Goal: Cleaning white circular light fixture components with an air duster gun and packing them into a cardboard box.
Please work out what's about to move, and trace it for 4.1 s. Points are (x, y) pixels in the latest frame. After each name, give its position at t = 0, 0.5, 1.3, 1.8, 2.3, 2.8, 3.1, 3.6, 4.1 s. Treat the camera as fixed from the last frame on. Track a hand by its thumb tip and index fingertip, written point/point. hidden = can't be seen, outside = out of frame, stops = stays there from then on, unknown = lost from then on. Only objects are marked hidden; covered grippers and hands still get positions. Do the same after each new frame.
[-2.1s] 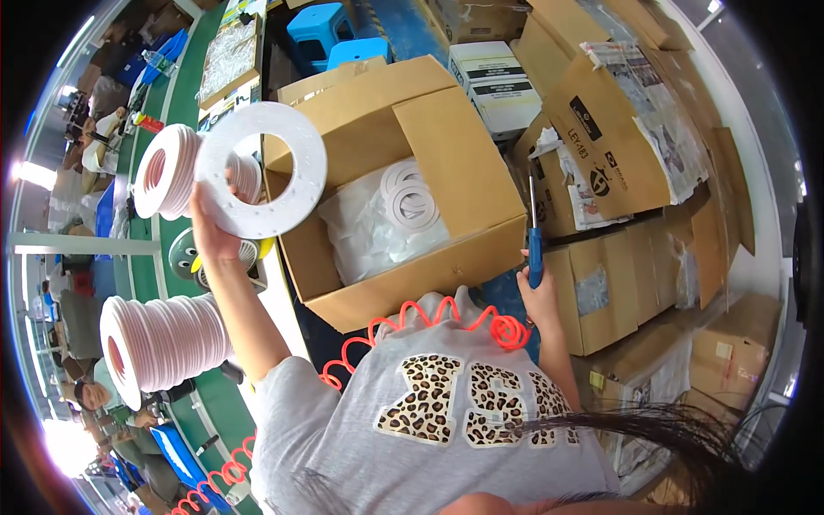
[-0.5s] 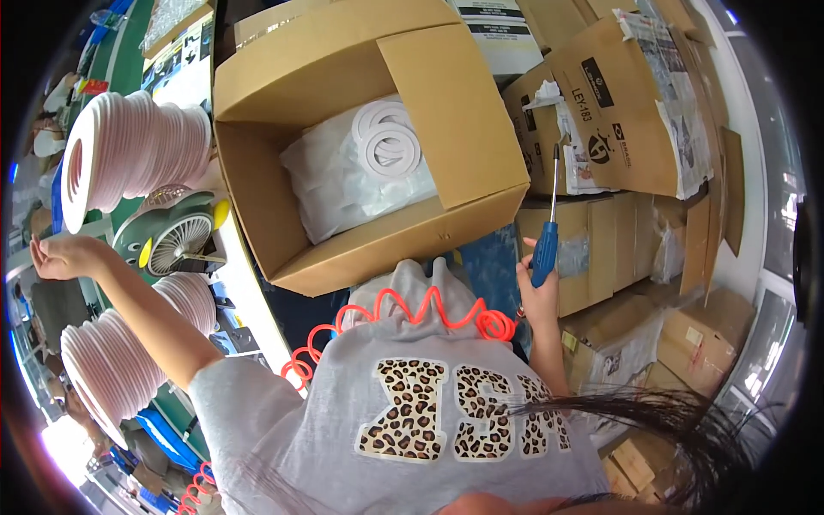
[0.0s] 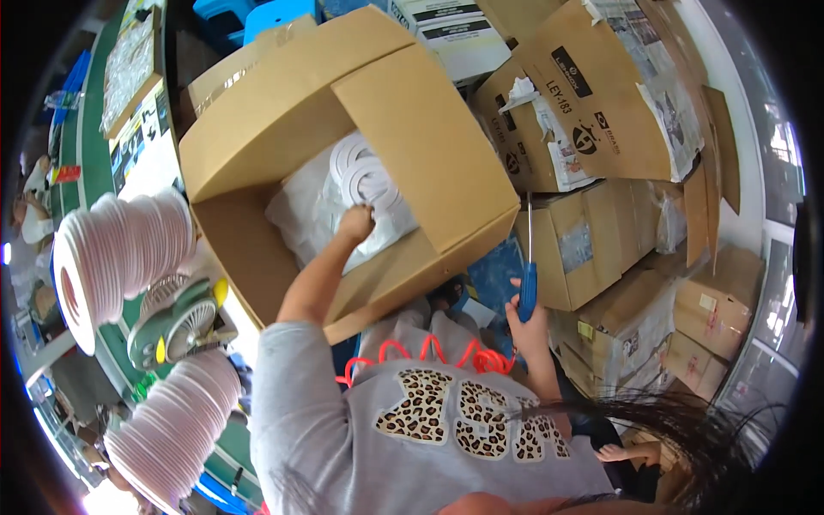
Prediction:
blue air duster gun: (528, 287) (506, 309) (444, 298) (552, 224) (441, 269) (460, 228) (475, 220) stops
red coiled air hose: (487, 360) (469, 359) (475, 356) (475, 318) (473, 347) (475, 344) (485, 342) (479, 341) (478, 339)
white ring fixture: hidden hidden (335, 211) (319, 223) (357, 143) (401, 40) (400, 35) (400, 52) (401, 39)
white ring fixture: hidden hidden (335, 211) (319, 226) (356, 146) (402, 45) (397, 46) (399, 61) (405, 61)
large open cardboard box: (345, 178) (345, 178) (345, 178) (372, 180) (412, 239) stops
left hand: (371, 218)/(370, 212) (372, 209)/(373, 201) (358, 217)/(348, 222) (306, 222)/(312, 218) (331, 141)/(348, 135) (352, 36)/(375, 34) (337, 37)/(374, 28) (341, 42)/(371, 37) (343, 47)/(370, 37)
right hand: (510, 305)/(517, 284) (489, 323)/(497, 306) (461, 317)/(462, 300) (527, 247)/(535, 235) (457, 295)/(462, 277) (476, 265)/(484, 247) (490, 256)/(495, 235) (478, 266)/(484, 247) (487, 260)/(492, 238)

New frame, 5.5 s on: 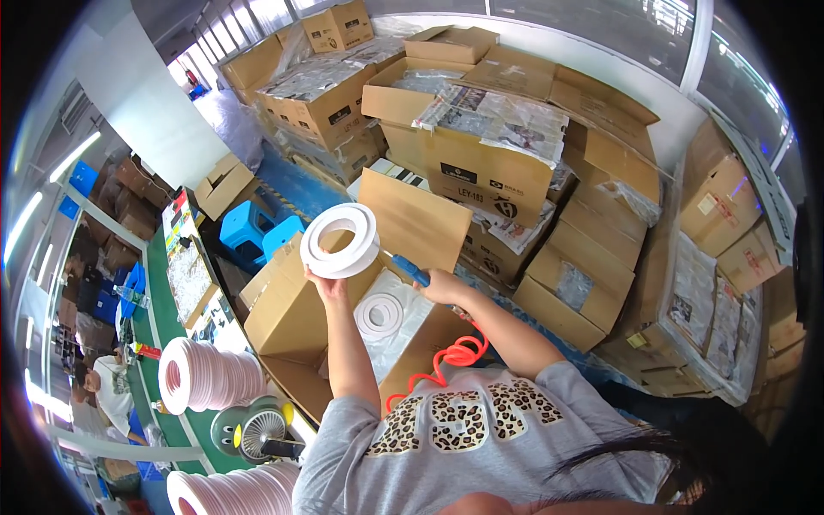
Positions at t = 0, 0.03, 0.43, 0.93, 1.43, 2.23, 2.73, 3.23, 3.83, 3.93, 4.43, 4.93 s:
blue air duster gun: (408, 268) (408, 266) (401, 279) (399, 276) (401, 291) (414, 289) (425, 266) (428, 263) (447, 244) (448, 243) (455, 246) (475, 241)
white ring fixture: (337, 238) (336, 239) (337, 240) (324, 240) (327, 255) (332, 253) (344, 255) (344, 264) (366, 277) (376, 281) (397, 290) (325, 282)
white ring fixture: (344, 248) (343, 249) (346, 254) (338, 253) (331, 254) (336, 252) (350, 252) (351, 257) (374, 268) (386, 271) (410, 278) (423, 261)
left hand: (306, 261)/(313, 248) (305, 264)/(312, 250) (306, 265)/(318, 252) (294, 271)/(309, 257) (321, 245)/(327, 245) (358, 257)/(345, 258) (376, 285)/(363, 265) (369, 297)/(362, 275) (384, 311)/(383, 289) (394, 316)/(395, 294) (413, 337)/(415, 310) (358, 320)/(339, 293)
right hand: (419, 289)/(419, 286) (419, 290)/(418, 287) (420, 296)/(415, 289) (420, 291)/(416, 282) (420, 306)/(415, 295) (428, 305)/(423, 294) (434, 289)/(432, 286) (439, 288)/(433, 283) (438, 272)/(439, 261) (434, 270)/(438, 257) (450, 274)/(443, 261) (465, 265)/(455, 257)

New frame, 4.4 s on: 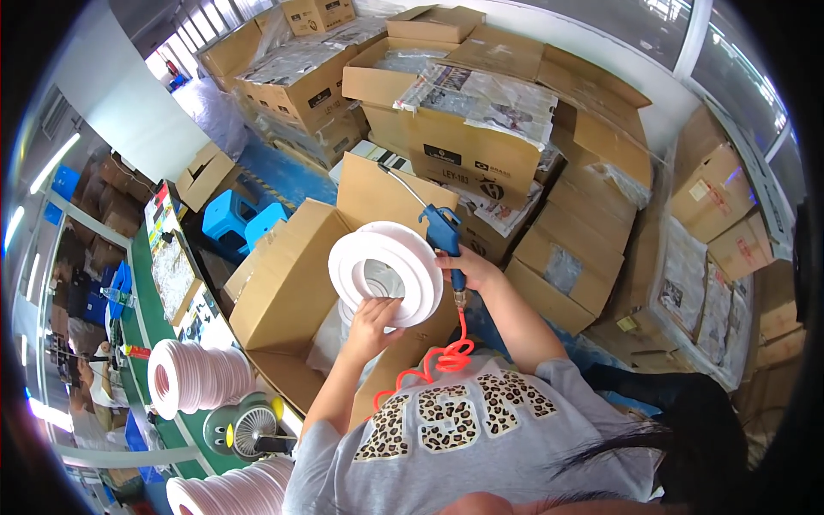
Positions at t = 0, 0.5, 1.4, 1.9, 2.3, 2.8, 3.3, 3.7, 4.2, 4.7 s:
blue air duster gun: (442, 232) (462, 227) (460, 232) (440, 272) (443, 281) (443, 282) (443, 262) (378, 295) (390, 283) (391, 318)
red coiled air hose: (448, 358) (446, 356) (448, 361) (442, 368) (446, 371) (449, 371) (427, 364) (439, 365) (445, 365) (464, 363)
white ring fixture: (381, 279) (305, 276) (396, 279) (404, 339) (403, 341) (403, 343) (354, 297) (338, 270) (336, 276) (329, 278)
white ring fixture: (394, 267) (408, 249) (407, 256) (394, 301) (400, 306) (400, 310) (349, 295) (338, 270) (336, 276) (330, 278)
left hand: (399, 328)/(400, 301) (341, 315)/(321, 285) (342, 287)/(349, 280) (350, 304)/(349, 298) (375, 329)/(365, 314) (368, 328)/(380, 326) (325, 306)/(339, 304) (311, 286)/(324, 279) (314, 292)/(326, 285) (307, 293)/(315, 288)
right hand: (436, 262)/(429, 248) (452, 253)/(441, 243) (453, 250)/(440, 247) (438, 288)/(428, 289) (437, 291)/(424, 296) (439, 292)/(425, 297) (426, 281)/(426, 277) (384, 312)/(392, 307) (396, 306)/(398, 300) (405, 336)/(410, 333)

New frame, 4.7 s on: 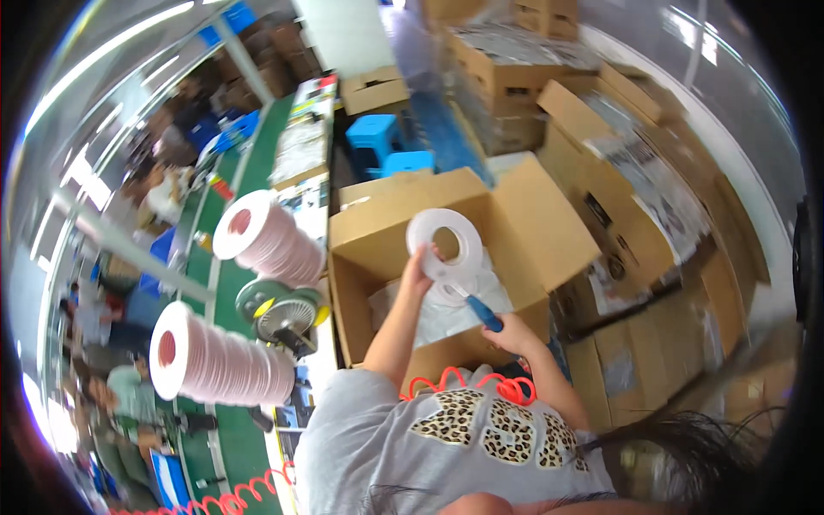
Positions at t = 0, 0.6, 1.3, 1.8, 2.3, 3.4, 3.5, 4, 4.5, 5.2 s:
blue air duster gun: (482, 312) (477, 303) (516, 294) (517, 295) (517, 296) (520, 352) (516, 355) (510, 329) (507, 267) (551, 246)
red coiled air hose: (511, 389) (505, 379) (506, 377) (502, 377) (502, 378) hidden hidden (498, 382) (507, 369) (530, 355)
white ring fixture: (444, 245) (428, 240) (235, 197) (231, 225) stops
white ring fixture: (444, 245) (430, 243) (235, 202) (233, 228) stops
white ring fixture: hidden hidden (439, 284) (439, 284) (439, 284) (444, 291) (444, 293) (457, 277) (492, 194) (523, 152)
white ring fixture: hidden hidden hidden hidden hidden (444, 290) (444, 292) (452, 275) (491, 196) (523, 156)
left hand: (421, 244)/(430, 245) (412, 239)/(419, 233) (218, 223)/(219, 212) (215, 237)/(216, 245) (208, 249)/(211, 247) (443, 307)/(445, 303) (444, 306)/(446, 301) (461, 301)/(459, 292) (490, 187)/(493, 192) (492, 144)/(507, 142)
right hand: (483, 334)/(487, 335) (481, 322)/(480, 318) (507, 313)/(505, 305) (506, 313)/(504, 307) (505, 315)/(504, 308) (504, 358)/(509, 351) (501, 359)/(506, 352) (503, 339)/(508, 334) (511, 287)/(515, 284) (550, 268)/(553, 264)

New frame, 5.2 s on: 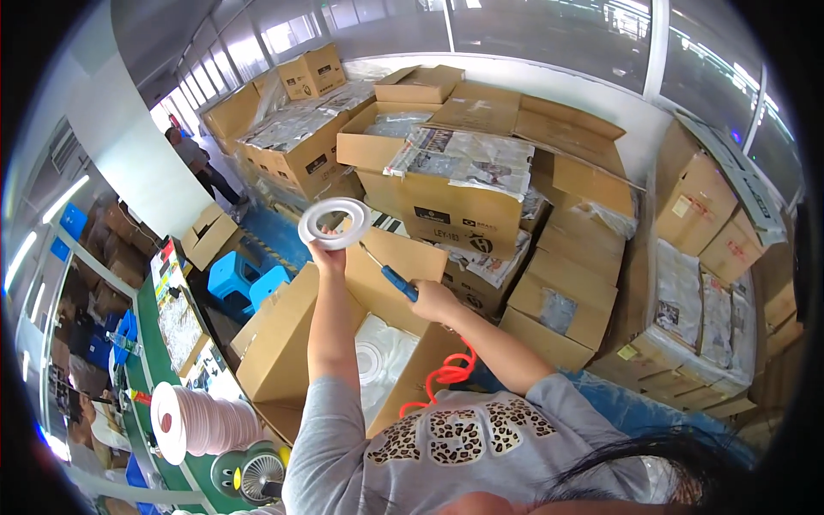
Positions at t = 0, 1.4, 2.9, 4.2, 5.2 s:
blue air duster gun: (399, 283) (526, 320) (600, 345) (538, 351) (350, 364)
red coiled air hose: (449, 373) (509, 412) (543, 423) (534, 412) (408, 439)
white ring fixture: (333, 223) (510, 242) (531, 234) (470, 332) (340, 385)
white ring fixture: (337, 225) (511, 249) (553, 248) (477, 331) (341, 384)
left hand: (307, 234)/(318, 223) (493, 219)/(503, 230) (519, 244)/(539, 241) (479, 338)/(481, 333) (380, 404)/(347, 391)
right hand: (410, 300)/(412, 294) (522, 341)/(525, 337) (586, 359)/(583, 346) (527, 371)/(527, 357) (353, 399)/(352, 378)

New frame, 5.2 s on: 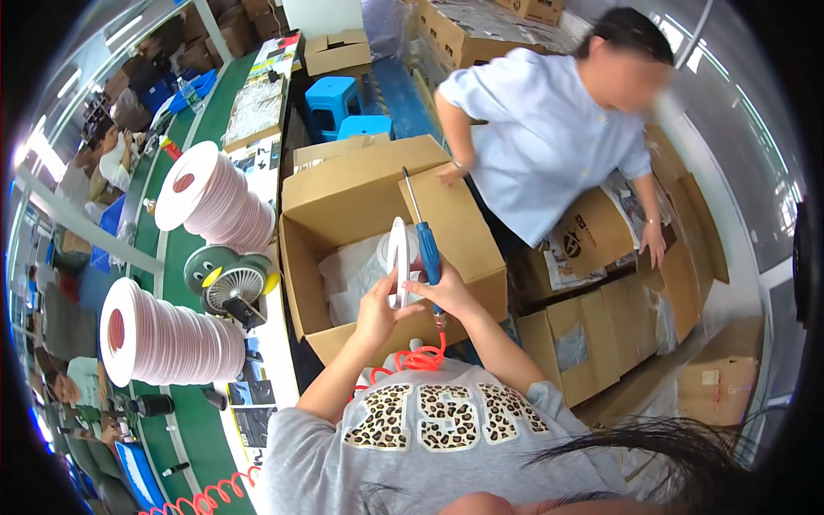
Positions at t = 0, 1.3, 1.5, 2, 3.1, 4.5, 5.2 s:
blue air duster gun: (429, 252) (463, 246) (493, 246) (553, 266) (531, 267) (532, 303) (540, 306)
red coiled air hose: (420, 359) (419, 344) (434, 342) (464, 353) (459, 356) (473, 379) (478, 380)
white ring fixture: (395, 261) (429, 257) (398, 246) (396, 232) (432, 232) (517, 200) (531, 240)
white ring fixture: (403, 263) (438, 260) (454, 253) (495, 252) (475, 258) (518, 204) (530, 241)
left hand: (420, 308)/(401, 272) (417, 269)/(420, 259) (363, 238)/(375, 236) (339, 218)/(362, 220) (390, 222)/(402, 222) (497, 205)/(502, 195) (521, 233)/(528, 229)
right hand: (406, 286)/(416, 265) (437, 263)/(442, 255) (464, 266)/(474, 251) (527, 286)/(527, 263) (518, 284)/(503, 265) (513, 310)/(512, 315) (525, 320)/(523, 321)

